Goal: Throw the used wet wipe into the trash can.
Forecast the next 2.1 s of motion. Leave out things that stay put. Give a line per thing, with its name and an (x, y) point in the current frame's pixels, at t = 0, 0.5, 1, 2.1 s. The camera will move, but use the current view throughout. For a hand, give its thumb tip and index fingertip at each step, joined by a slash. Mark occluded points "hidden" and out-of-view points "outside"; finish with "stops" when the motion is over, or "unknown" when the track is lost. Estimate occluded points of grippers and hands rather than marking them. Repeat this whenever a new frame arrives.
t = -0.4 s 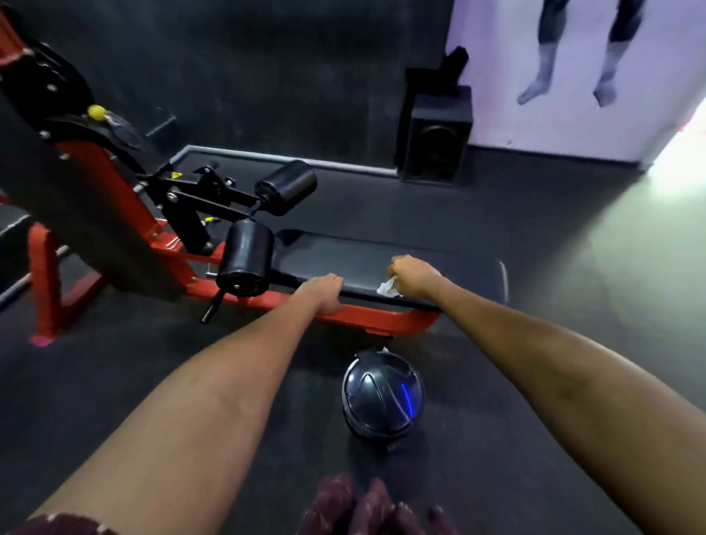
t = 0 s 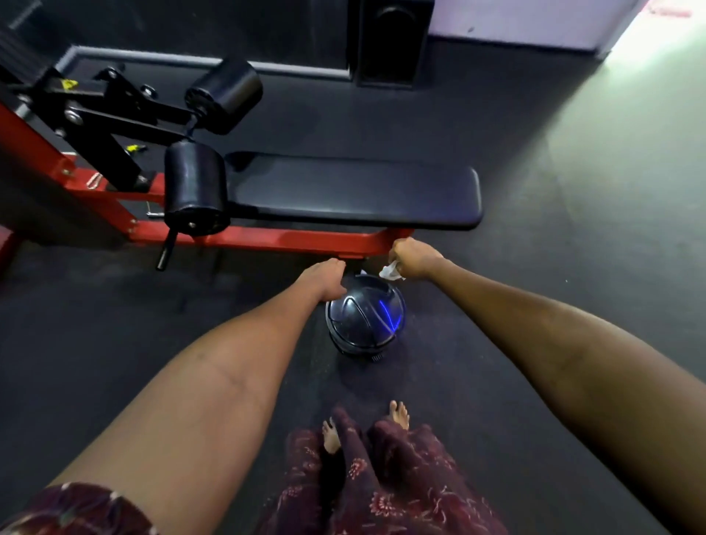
crumpled white wet wipe: (389, 271) (390, 280) (399, 284) (384, 281)
left hand: (344, 293)/(340, 273) (347, 297)/(339, 283) (347, 298)/(337, 284) (357, 315)/(346, 304)
right hand: (399, 271)/(397, 267) (402, 276)/(397, 276) (407, 277)/(407, 278) (391, 277)/(385, 280)

